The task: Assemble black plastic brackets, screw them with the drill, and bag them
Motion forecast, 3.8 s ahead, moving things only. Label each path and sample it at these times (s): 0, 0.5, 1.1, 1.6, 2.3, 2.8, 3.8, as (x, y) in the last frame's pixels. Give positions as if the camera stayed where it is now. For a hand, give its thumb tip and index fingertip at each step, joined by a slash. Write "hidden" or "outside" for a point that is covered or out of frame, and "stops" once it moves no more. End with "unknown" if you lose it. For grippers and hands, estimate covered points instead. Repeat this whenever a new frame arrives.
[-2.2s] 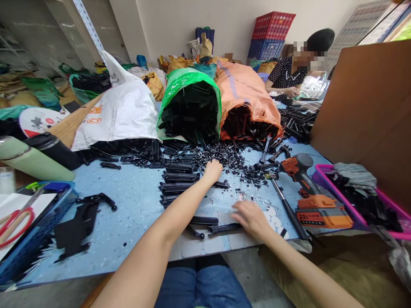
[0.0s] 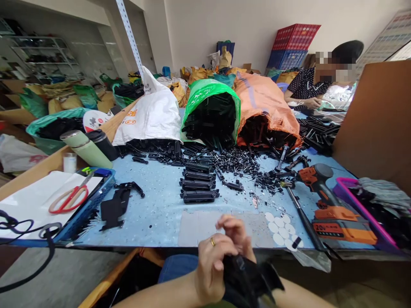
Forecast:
orange cordless drill: (326, 198) (326, 198) hidden hidden (201, 162) (194, 170) (188, 202)
row of assembled black brackets: (199, 185) (199, 185) (196, 202) (197, 201) (195, 204) (190, 208) (191, 213)
flat black plastic bracket body: (247, 278) (199, 209) (200, 223) (200, 223) hidden hidden hidden
left hand: (220, 271)/(238, 255) (214, 184)/(204, 175) (212, 184)/(204, 176) (220, 193)/(210, 178) (220, 193)/(208, 178) (217, 210)/(204, 190) (216, 213)/(208, 200)
right hand: (246, 235)/(228, 229) (308, 192)/(322, 185) unknown

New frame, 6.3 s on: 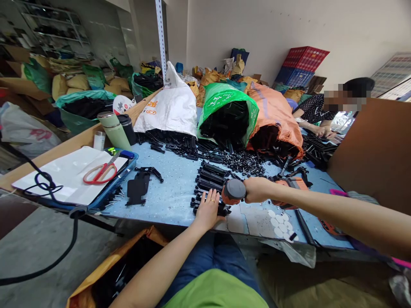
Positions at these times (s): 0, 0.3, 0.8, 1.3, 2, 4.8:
orange cordless drill: (255, 191) (253, 201) (313, 197) (320, 200) stops
yellow-orange sack with red print: (119, 267) (119, 267) (119, 267) (119, 267) (119, 267) outside
row of assembled black brackets: (211, 189) (212, 188) (214, 189) (214, 189) (209, 208) hidden
left hand: (226, 216)/(220, 193) (226, 217)/(220, 193) (225, 215)/(221, 193) (220, 216)/(217, 202) (203, 228)/(207, 230) unknown
right hand: (248, 201)/(248, 197) (249, 210)/(249, 207) (299, 187)/(303, 190) (258, 166)/(260, 163) (212, 189)/(210, 188) (103, 256)/(110, 255)

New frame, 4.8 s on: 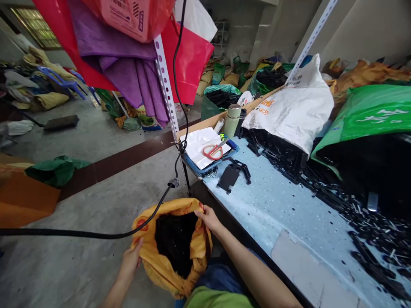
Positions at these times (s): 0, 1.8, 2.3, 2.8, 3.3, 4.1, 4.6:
yellow-orange sack with red print: (172, 244) hidden hidden hidden (273, 267) stops
white woven sack of parts: (292, 107) hidden (310, 116) (317, 114) stops
flat black plastic bracket body: hidden hidden hidden hidden (308, 259) (344, 282) (366, 296)
short black ball-end arm: hidden hidden (254, 224) (254, 224) (254, 224) (294, 240) (302, 248)

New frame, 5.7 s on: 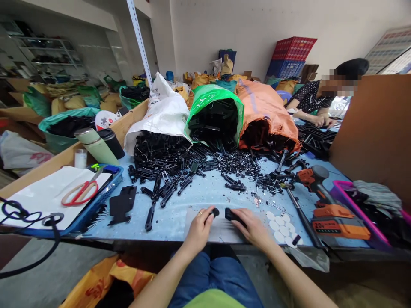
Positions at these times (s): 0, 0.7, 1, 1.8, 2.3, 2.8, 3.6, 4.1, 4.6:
flat black plastic bracket body: (233, 216) (223, 205) (222, 198) (218, 189) (222, 189) (224, 206) (216, 210) stops
short black ball-end arm: (213, 213) (213, 211) hidden hidden hidden (210, 229) (210, 230) (211, 231) hidden
long black plastic bracket arm: hidden hidden hidden hidden (282, 156) (282, 160) (238, 227) (246, 221) (241, 221)
left hand: (211, 214)/(215, 205) (214, 215)/(216, 203) (214, 206)/(217, 194) (210, 194)/(217, 185) (212, 190)/(218, 185) (213, 215)/(220, 210) (219, 217)/(224, 210) (220, 214)/(220, 207) (227, 222)/(224, 211)
right hand: (236, 222)/(231, 210) (224, 215)/(220, 198) (222, 211)/(222, 193) (215, 205)/(222, 186) (216, 203)/(222, 186) (280, 171)/(278, 172) (242, 233)/(244, 230) (243, 229)/(243, 225) (237, 232)/(240, 229)

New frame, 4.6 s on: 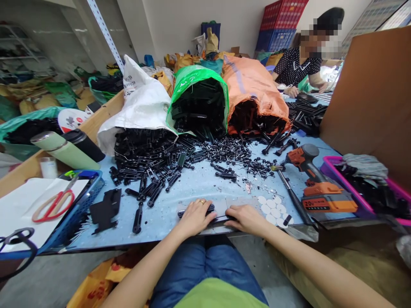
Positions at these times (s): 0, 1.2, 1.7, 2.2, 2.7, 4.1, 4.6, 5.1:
flat black plastic bracket body: (196, 210) (208, 210) (208, 210) (202, 212) (201, 213) (215, 215) (216, 230) (187, 177)
short black ball-end arm: hidden (198, 225) (198, 225) (198, 225) (191, 226) (208, 227) hidden hidden
long black plastic bracket arm: (223, 219) (227, 220) (227, 220) (227, 220) (227, 220) (226, 224) (210, 229) hidden
left hand: (216, 216)/(213, 205) (238, 182)/(239, 183) (185, 200)/(188, 201) (191, 207)/(192, 209) (196, 217)/(191, 223) (217, 218)/(210, 213) (199, 231)/(211, 209) (161, 189)/(155, 187)
right hand: (227, 225)/(230, 220) (247, 183)/(247, 185) (241, 176)/(240, 176) (224, 205)/(220, 204) (198, 218)/(191, 206) (231, 219)/(240, 217) (213, 197)/(202, 188) (179, 161)/(173, 157)

